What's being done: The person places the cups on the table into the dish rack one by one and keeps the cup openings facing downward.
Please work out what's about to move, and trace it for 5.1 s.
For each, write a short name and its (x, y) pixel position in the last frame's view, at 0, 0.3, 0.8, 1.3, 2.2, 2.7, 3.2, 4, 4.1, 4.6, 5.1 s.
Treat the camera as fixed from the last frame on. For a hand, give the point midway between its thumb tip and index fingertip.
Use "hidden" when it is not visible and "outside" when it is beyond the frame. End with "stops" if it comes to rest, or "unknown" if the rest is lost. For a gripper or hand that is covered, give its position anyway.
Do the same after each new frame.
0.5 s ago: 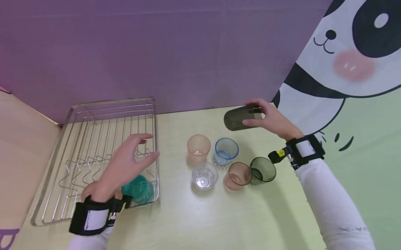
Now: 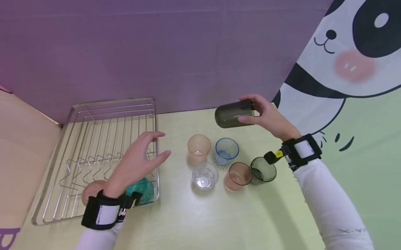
tall dark smoky tumbler: (234, 115) (230, 114) (223, 116) (215, 119) (198, 129) (192, 128) (185, 130) (186, 131) (187, 130) (174, 127) (159, 128)
left hand: (168, 142) (170, 141) (176, 141) (180, 137) (189, 133) (185, 129) (182, 123) (184, 124) (184, 123) (170, 120) (156, 121)
right hand: (240, 109) (236, 109) (230, 111) (222, 114) (205, 122) (201, 119) (193, 122) (195, 122) (195, 122) (203, 112) (218, 109)

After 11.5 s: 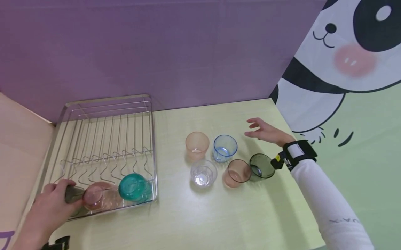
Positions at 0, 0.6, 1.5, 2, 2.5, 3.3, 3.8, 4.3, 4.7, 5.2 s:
tall dark smoky tumbler: (75, 199) (72, 196) (55, 203) stops
left hand: (81, 190) (82, 188) (92, 168) (109, 162) (122, 155) (143, 153) (148, 150) stops
right hand: (247, 127) (247, 125) (245, 124) (242, 130) (242, 137) (247, 154) (248, 159) (248, 164) stops

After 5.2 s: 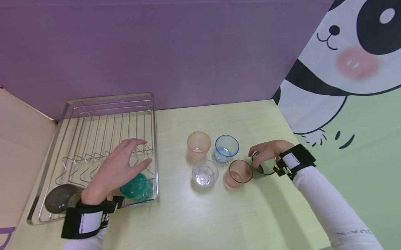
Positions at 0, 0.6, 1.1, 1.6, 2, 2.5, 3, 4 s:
faceted gray-green glass: (263, 164) (262, 159) (256, 152) (253, 152) (252, 150) (254, 137) (253, 124) (238, 116)
left hand: (149, 150) (147, 147) (147, 146) (147, 145) (146, 144) (145, 142) (143, 140) (161, 135)
right hand: (252, 163) (251, 160) (249, 149) (247, 150) (249, 148) (251, 134) (254, 119) (242, 111)

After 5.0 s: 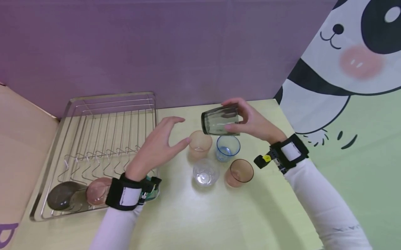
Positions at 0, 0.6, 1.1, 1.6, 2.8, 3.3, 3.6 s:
faceted gray-green glass: (221, 120) (207, 124) (200, 126) (197, 128) (187, 127) (172, 122) (166, 119)
left hand: (188, 129) (190, 128) (191, 124) (193, 122) (184, 119) (169, 115) (162, 112)
right hand: (224, 115) (211, 119) (204, 120) (201, 122) (201, 119) (211, 116) (221, 115)

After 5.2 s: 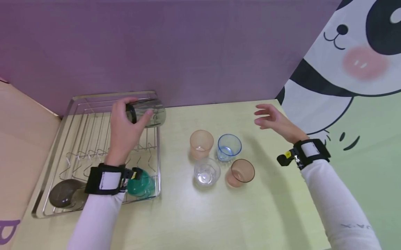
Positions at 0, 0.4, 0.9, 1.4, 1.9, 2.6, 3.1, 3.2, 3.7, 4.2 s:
faceted gray-green glass: (147, 113) (149, 116) (149, 120) (148, 122) (148, 127) (147, 132) (145, 135) stops
left hand: (146, 105) (150, 108) (149, 113) (151, 115) (150, 117) (151, 122) (148, 125) (148, 126) (149, 126) (149, 121)
right hand: (256, 114) (258, 117) (259, 120) stops

